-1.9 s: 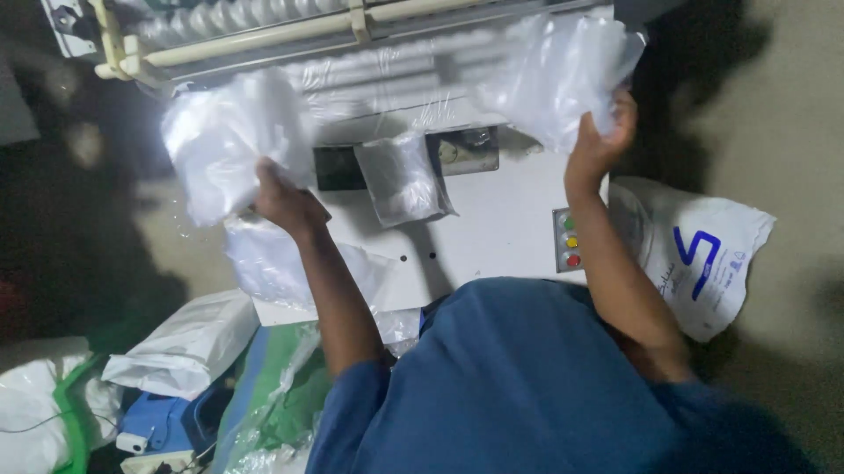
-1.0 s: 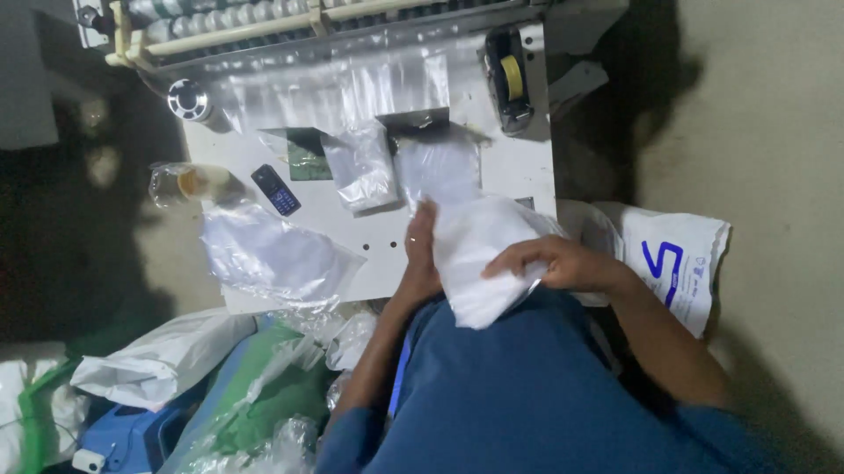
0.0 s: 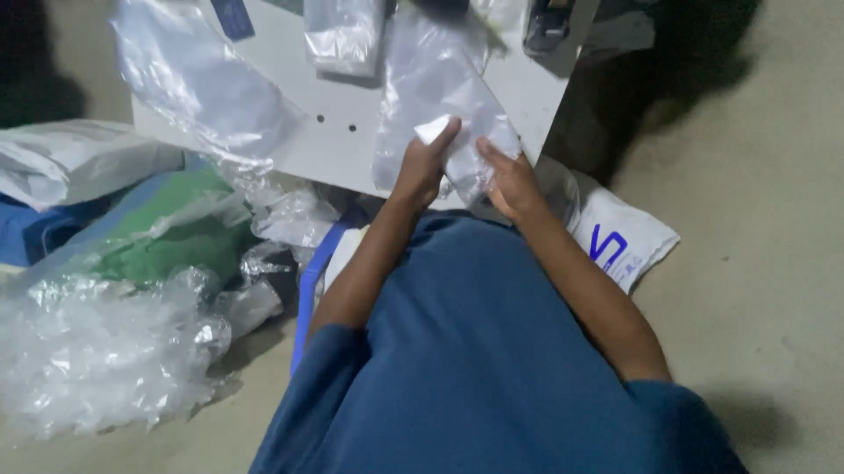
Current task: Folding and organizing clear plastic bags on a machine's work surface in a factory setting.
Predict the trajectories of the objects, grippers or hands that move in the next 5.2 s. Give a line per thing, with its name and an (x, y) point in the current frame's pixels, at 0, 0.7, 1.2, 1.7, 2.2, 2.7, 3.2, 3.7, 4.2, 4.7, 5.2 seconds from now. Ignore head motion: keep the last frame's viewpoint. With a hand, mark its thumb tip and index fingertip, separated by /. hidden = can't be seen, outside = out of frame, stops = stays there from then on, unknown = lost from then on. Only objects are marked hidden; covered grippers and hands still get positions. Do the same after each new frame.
stack of clear plastic bags: (471, 138) (304, 114) (239, 62) (101, 84) (282, 103) (285, 90) (335, 112) (342, 150) stops
stack of clear plastic bags: (419, 86) (419, 86) (419, 86) (419, 86) (419, 86) (419, 86) (419, 86) (423, 95) (413, 174) (422, 189) (402, 108)
single clear plastic bag: hidden (225, 115) (214, 86) (277, 117) (348, 125) (330, 95) (353, 123) (323, 148) stops
left hand: (464, 119)/(457, 123) (290, 129)/(281, 133) (283, 118)/(275, 119) (363, 129)/(359, 131) (381, 83)/(382, 107) (411, 114)/(414, 111) (460, 186)/(468, 183) (422, 95)/(404, 99) (394, 194)/(384, 208) (407, 192)/(408, 158) (414, 111)/(414, 113)
right hand: (479, 140)/(483, 126) (447, 145)/(466, 128) (427, 131)/(455, 112) (363, 143)/(376, 128) (424, 161)/(405, 121) (427, 136)/(420, 126) (450, 179)/(447, 165) (461, 104)/(488, 107) (463, 202)/(470, 188) (476, 167)/(444, 175) (411, 138)/(428, 133)

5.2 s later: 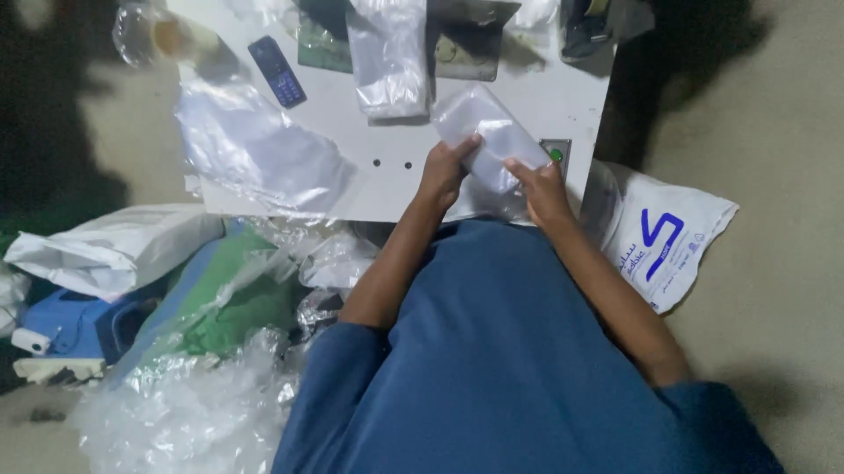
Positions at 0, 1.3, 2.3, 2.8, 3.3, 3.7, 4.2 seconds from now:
stack of clear plastic bags: (491, 200) (464, 162) (471, 173) (477, 173) (483, 173) (478, 175) (495, 172)
stack of clear plastic bags: (488, 136) (469, 146) (487, 151) (492, 148) (500, 151) (492, 154) (501, 153)
single clear plastic bag: (491, 203) (463, 165) (462, 179) (468, 179) (474, 178) (470, 179) (494, 175)
single clear plastic bag: hidden hidden (277, 152) (277, 152) (278, 151) (298, 159) (447, 180)
left hand: (486, 137)/(477, 138) (463, 168)/(460, 136) (338, 176)/(340, 181) (345, 178)/(342, 181) (331, 175)/(332, 181) (338, 161)/(342, 164) (459, 155)/(460, 159)
right hand: (494, 162)/(505, 154) (489, 157)/(516, 143) (509, 166)/(525, 142) (519, 165)/(534, 148) (519, 172)/(541, 153) (516, 171)/(538, 155) (508, 169)/(526, 149)

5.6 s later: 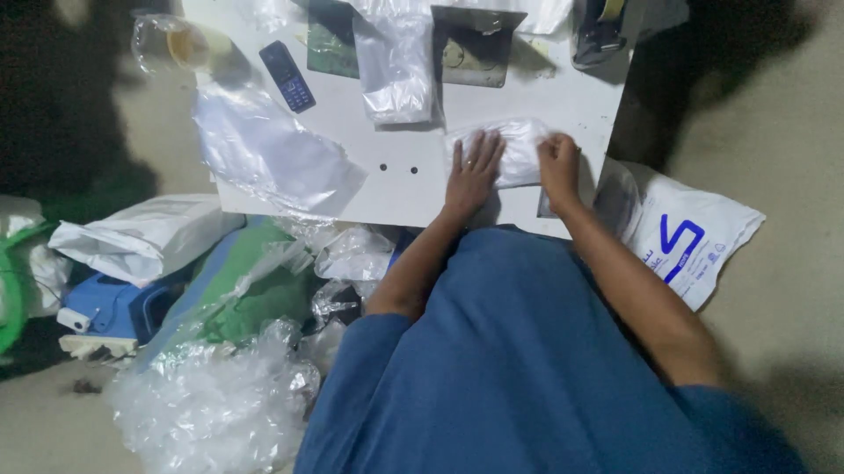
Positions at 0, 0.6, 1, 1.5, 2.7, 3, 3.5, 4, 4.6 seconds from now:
stack of clear plastic bags: (508, 155) (497, 141) (481, 188) (489, 198) (481, 126) (490, 128) (515, 150) (483, 172) (409, 96)
stack of clear plastic bags: (508, 145) (500, 134) (483, 184) (490, 193) (481, 122) (491, 124) (515, 145) (483, 170) (409, 93)
single clear plastic bag: (504, 151) (496, 141) (479, 188) (488, 198) (481, 125) (490, 127) (515, 148) (484, 172) (409, 95)
left hand: (501, 168)/(509, 140) (481, 156)/(478, 133) (465, 163)/(464, 154) (472, 172)/(472, 164) (473, 156)/(472, 142) (490, 156)/(490, 148) (502, 139)/(492, 136) (381, 128)/(378, 128) (317, 103)/(292, 80)
right hand: (537, 143)/(545, 141) (484, 193)/(488, 170) (480, 176)/(486, 139) (489, 172)/(495, 159) (619, 53)/(621, 71) (608, 65)/(604, 88) (519, 134)/(538, 156) (499, 183)/(523, 170) (433, 116)/(446, 102)

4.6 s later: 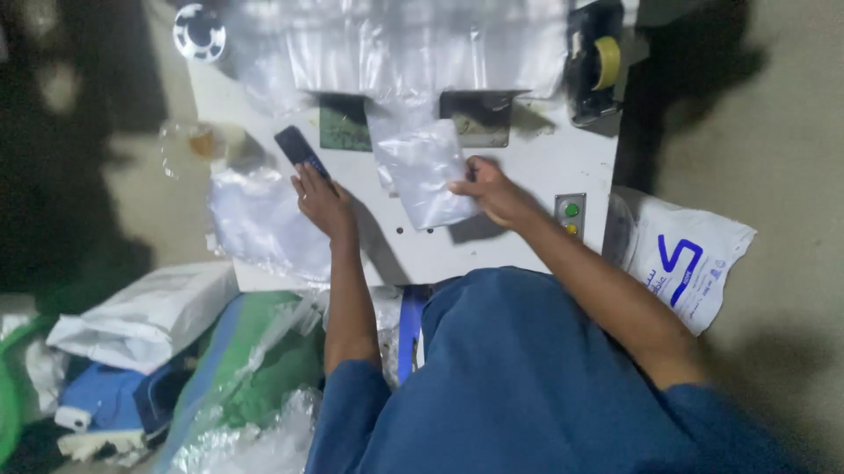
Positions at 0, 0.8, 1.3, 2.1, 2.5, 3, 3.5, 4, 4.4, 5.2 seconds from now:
stack of clear plastic bags: (427, 174) (414, 149) (423, 150) (422, 157) stops
stack of clear plastic bags: (427, 171) (414, 147) (422, 148) stops
stack of clear plastic bags: (494, 53) (494, 53) (494, 53) (494, 53) (508, 54) (596, 48) (674, 167) (588, 308) (565, 297) (524, 256)
stack of clear plastic bags: (336, 55) (336, 55) (336, 55) (336, 55) (347, 46) (264, 66) (517, 199) (563, 220) stops
single clear plastic bag: (427, 172) (415, 148) (423, 149) (422, 156) stops
left hand: (331, 180)/(307, 162) (339, 163)/(313, 161) (416, 144)/(381, 137) (287, 109)/(309, 121) (275, 49)/(288, 77) (291, 108)/(296, 101) (504, 176)/(493, 162) (547, 319)/(539, 311) (549, 311)/(524, 277) (516, 257)/(508, 241)
right hand: (450, 188)/(460, 173) (439, 171)/(452, 157) (446, 180)/(452, 174) (557, 142)/(566, 134) (555, 50)/(556, 67) (612, 88)/(641, 71) (660, 180)/(692, 154) (610, 304)/(604, 276) (597, 269)/(561, 271) (536, 274)/(523, 248)

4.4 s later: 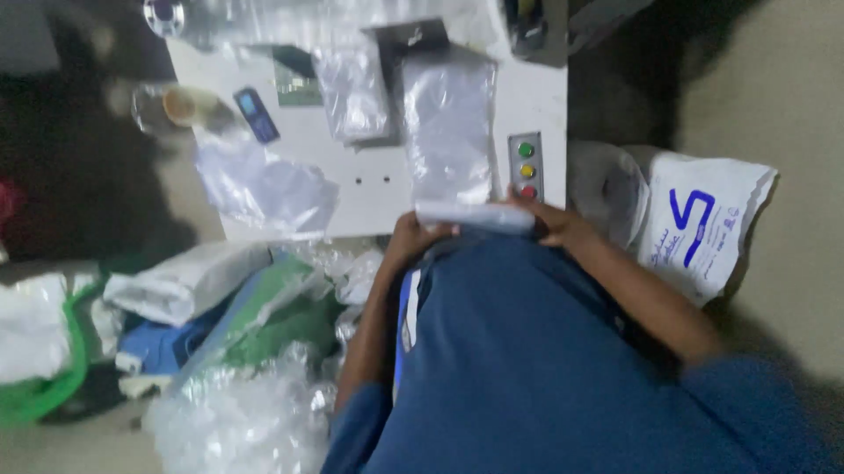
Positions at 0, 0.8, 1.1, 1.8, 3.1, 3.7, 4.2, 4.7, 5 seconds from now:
stack of clear plastic bags: (475, 216) (425, 177) (448, 128) (409, 133) (417, 171) (456, 168) (432, 155) (472, 182) (472, 182)
single clear plastic bag: hidden hidden (281, 189) (271, 178) (384, 170) (447, 160) (436, 154) (472, 174) (472, 174)
left hand: (461, 232)/(443, 202) (428, 180)/(430, 169) (328, 195)/(334, 197) (316, 193)/(314, 195) (392, 166)/(405, 171) (437, 171)/(433, 170) (479, 172)/(481, 166) (431, 128)/(407, 130) (430, 152)/(431, 152)
right hand: (516, 189)/(490, 199) (446, 195)/(440, 173) (455, 160)/(454, 142) (419, 157)/(430, 143) (429, 187)/(434, 165) (447, 197)/(439, 187) (443, 185)/(431, 173) (494, 134)/(507, 116) (491, 109)/(481, 114)

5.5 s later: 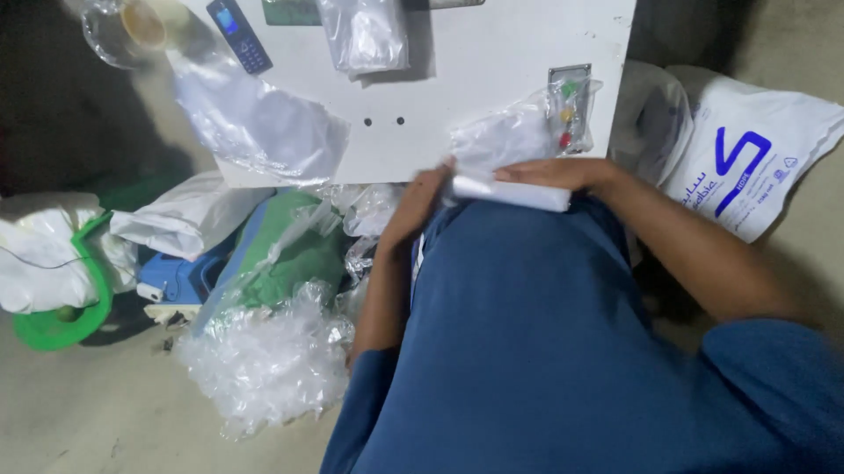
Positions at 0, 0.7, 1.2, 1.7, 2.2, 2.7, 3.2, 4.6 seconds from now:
stack of clear plastic bags: (514, 138) (514, 138) (535, 70) (479, 104) (471, 103) (474, 165) (517, 122) (494, 129)
stack of clear plastic bags: (512, 194) (461, 93) (545, 49) (477, 91) (469, 90) (471, 146) (522, 99) (494, 122)
single clear plastic bag: (525, 132) (525, 132) (532, 79) (480, 104) (467, 105) (469, 172) (508, 131) hidden
single clear plastic bag: hidden hidden hidden hidden hidden hidden (275, 126) (474, 112)
left hand: (450, 171)/(456, 173) (447, 110)/(451, 97) (472, 153)/(469, 141) (461, 145)/(452, 112) (472, 158)/(448, 112) (449, 161)/(436, 143) (328, 131)/(326, 136) (454, 90)/(459, 94)
right hand: (503, 170)/(491, 168) (482, 126)/(484, 110) (547, 93)/(560, 73) (499, 105)/(509, 74) (487, 90)/(513, 72) (480, 156)/(488, 121) (531, 98)/(542, 87) (517, 130)/(513, 120)

